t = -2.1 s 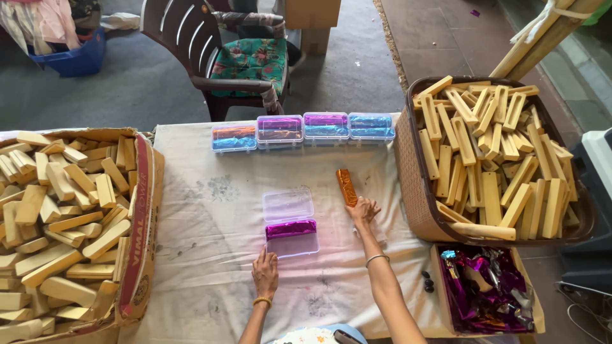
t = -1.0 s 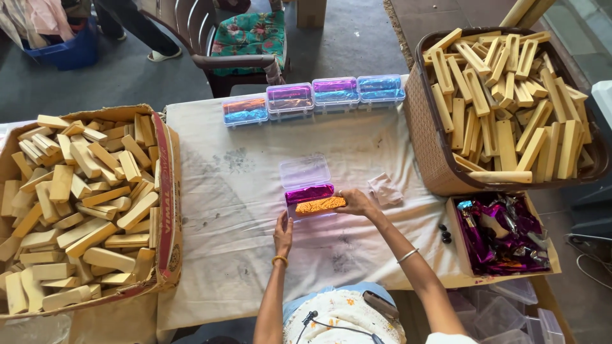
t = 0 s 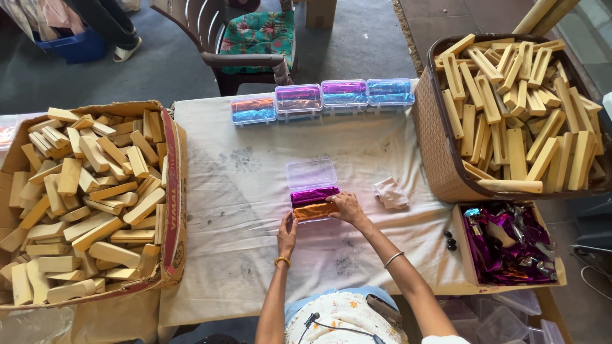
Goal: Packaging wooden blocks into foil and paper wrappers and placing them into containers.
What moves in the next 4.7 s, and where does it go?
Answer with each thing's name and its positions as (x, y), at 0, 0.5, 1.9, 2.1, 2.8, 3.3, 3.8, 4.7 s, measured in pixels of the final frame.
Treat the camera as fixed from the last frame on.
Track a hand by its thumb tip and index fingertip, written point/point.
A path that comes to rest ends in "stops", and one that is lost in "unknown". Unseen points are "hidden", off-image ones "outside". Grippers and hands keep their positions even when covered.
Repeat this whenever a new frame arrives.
orange foil-wrapped block: (316, 210) (317, 212) (313, 213) (313, 211) (287, 209) (222, 133) (235, 131) (251, 118)
clear plastic box with hinged lid: (315, 202) (315, 202) (312, 208) (312, 205) (287, 203) (220, 127) (233, 124) (251, 113)
left hand: (296, 219)/(291, 209) (296, 220)/(290, 211) (293, 217)/(286, 213) (294, 216)/(286, 213) (267, 215)/(261, 212) (204, 145)/(201, 145) (215, 137)/(206, 133) (324, 232)/(320, 215)
right hand: (330, 215)/(327, 199) (338, 180)/(340, 180) (331, 215)/(340, 207) (333, 213)/(338, 209) (344, 215)/(339, 218) (342, 227)/(338, 230) (341, 233)/(338, 234) (364, 211)/(366, 206)

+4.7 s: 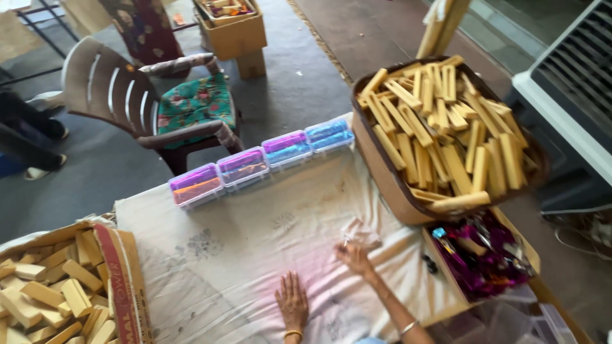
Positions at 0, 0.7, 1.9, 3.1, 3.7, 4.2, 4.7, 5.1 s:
slotted wooden block: hidden hidden (426, 122) (304, 274) (292, 288) (292, 294) (295, 294) (295, 290)
slotted wooden block: hidden hidden hidden (317, 280) (324, 214) stops
small white cloth: (362, 234) (362, 234) (362, 234) (362, 234) (362, 234) (350, 231) (348, 231) (350, 245)
left hand: (302, 286)/(293, 269) (300, 290)/(293, 272) (306, 288)/(298, 272) (306, 283)/(302, 280) (292, 294)/(294, 285) (291, 300)/(293, 290) (293, 300)/(296, 291) (294, 298)/(290, 289)
right hand: (336, 250)/(337, 244) (421, 151)/(424, 137) (418, 124)/(430, 116) (317, 289)/(318, 281) (332, 272)/(327, 270) (345, 238)/(352, 223) (353, 236)/(352, 223) (354, 249)/(349, 241)

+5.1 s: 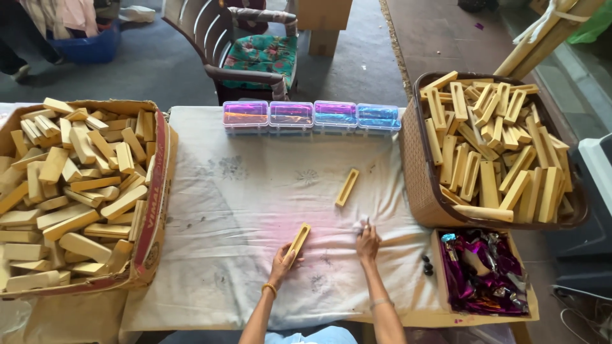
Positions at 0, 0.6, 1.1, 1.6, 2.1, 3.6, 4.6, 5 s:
slotted wooden block: (297, 244) (298, 240) (314, 224) (317, 229) (316, 225) (313, 228) stops
small white cloth: (361, 226) (357, 248) (302, 236) (300, 238) (301, 233) (318, 230) stops
left hand: (295, 250)/(293, 242) (296, 246)/(291, 242) (290, 232)/(304, 230) (296, 233)/(299, 226) (292, 231)/(296, 227) (315, 233)/(313, 215) (318, 239)/(309, 214) (326, 240)/(308, 215)
right hand: (363, 230)/(362, 221) (357, 250)/(361, 246) (307, 249)/(302, 233) (302, 243)/(303, 234) (298, 239)/(302, 232) (323, 222)/(318, 227) (324, 223)/(317, 227) (329, 224)/(317, 227)

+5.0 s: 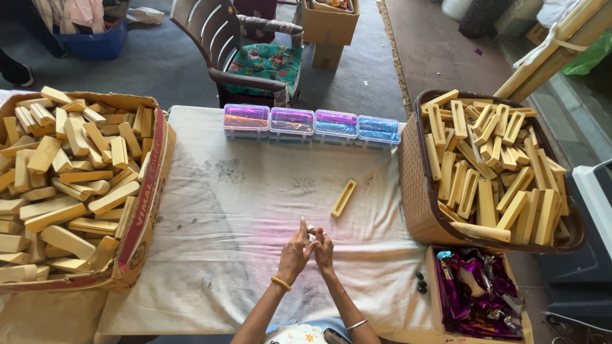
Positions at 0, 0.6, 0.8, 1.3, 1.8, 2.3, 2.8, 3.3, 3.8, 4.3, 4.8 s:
slotted wooden block: (305, 231) (305, 230) (300, 232) (295, 227) (294, 229) (292, 230) (302, 234) stops
left hand: (317, 243)/(300, 216) (321, 241)/(299, 215) (318, 239)/(297, 214) (306, 229)/(288, 211) (297, 228)/(287, 215) (293, 234)/(287, 217) (298, 234)/(299, 218) (304, 234)/(307, 219) stops
right hand: (320, 228)/(309, 230) (324, 225)/(308, 228) (315, 232)/(308, 231) (312, 231)/(304, 233) (300, 242)/(302, 232) (307, 234)/(311, 219) stops

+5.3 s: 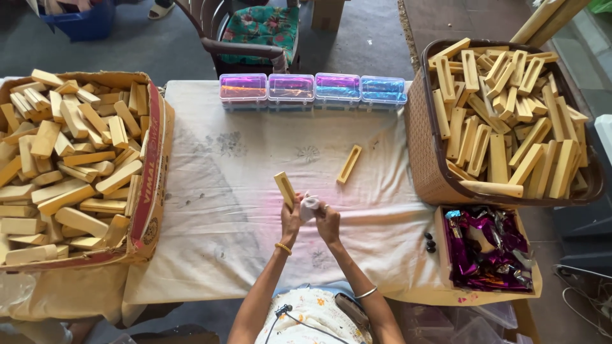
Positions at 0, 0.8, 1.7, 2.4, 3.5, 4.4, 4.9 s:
slotted wooden block: (286, 191) (315, 199) (310, 210) (296, 208) (296, 202) (297, 204) (298, 211)
small white cloth: (309, 206) (310, 198) (322, 194) (302, 200) (303, 203) (309, 206) (310, 210)
left hand: (299, 197)/(300, 191) (318, 211)/(314, 205) (312, 217)/(313, 215) (296, 207)/(293, 206) (296, 198)/(296, 195) (289, 200)/(295, 202) (285, 202)/(299, 209)
right hand: (315, 206)/(314, 200) (313, 206)/(308, 191) (322, 187)/(320, 192) (300, 205)/(297, 194) (305, 208)/(302, 197) (310, 206)/(307, 205) (308, 210)/(307, 201)

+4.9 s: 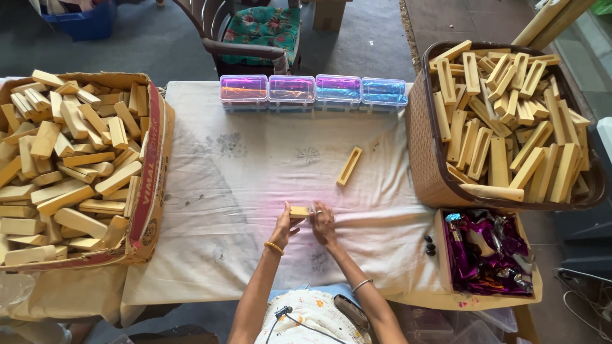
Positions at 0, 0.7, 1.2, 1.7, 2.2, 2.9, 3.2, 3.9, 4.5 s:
slotted wooden block: (300, 211) (299, 204) (295, 208) (297, 205) (305, 207) (309, 200) (280, 192) (318, 214) (312, 206)
small white cloth: (313, 210) (312, 207) (311, 210) (321, 205) (323, 206) (329, 200) (305, 211) (327, 192) (334, 201)
left hand: (287, 201)/(301, 209) (287, 195)/(290, 189) (281, 193)/(287, 189) (281, 193)/(291, 192) (287, 195)/(294, 192) (293, 194)/(295, 185) (298, 200)/(301, 197) (324, 216)/(321, 222) (310, 207)/(306, 206)
right hand: (310, 210)/(310, 201) (312, 202)/(313, 203) (310, 205)/(313, 206) (300, 208)/(305, 195) (327, 199)/(326, 204) (341, 192)/(329, 195) (310, 201)/(305, 200) (327, 197)/(325, 185) (335, 195)/(330, 197)

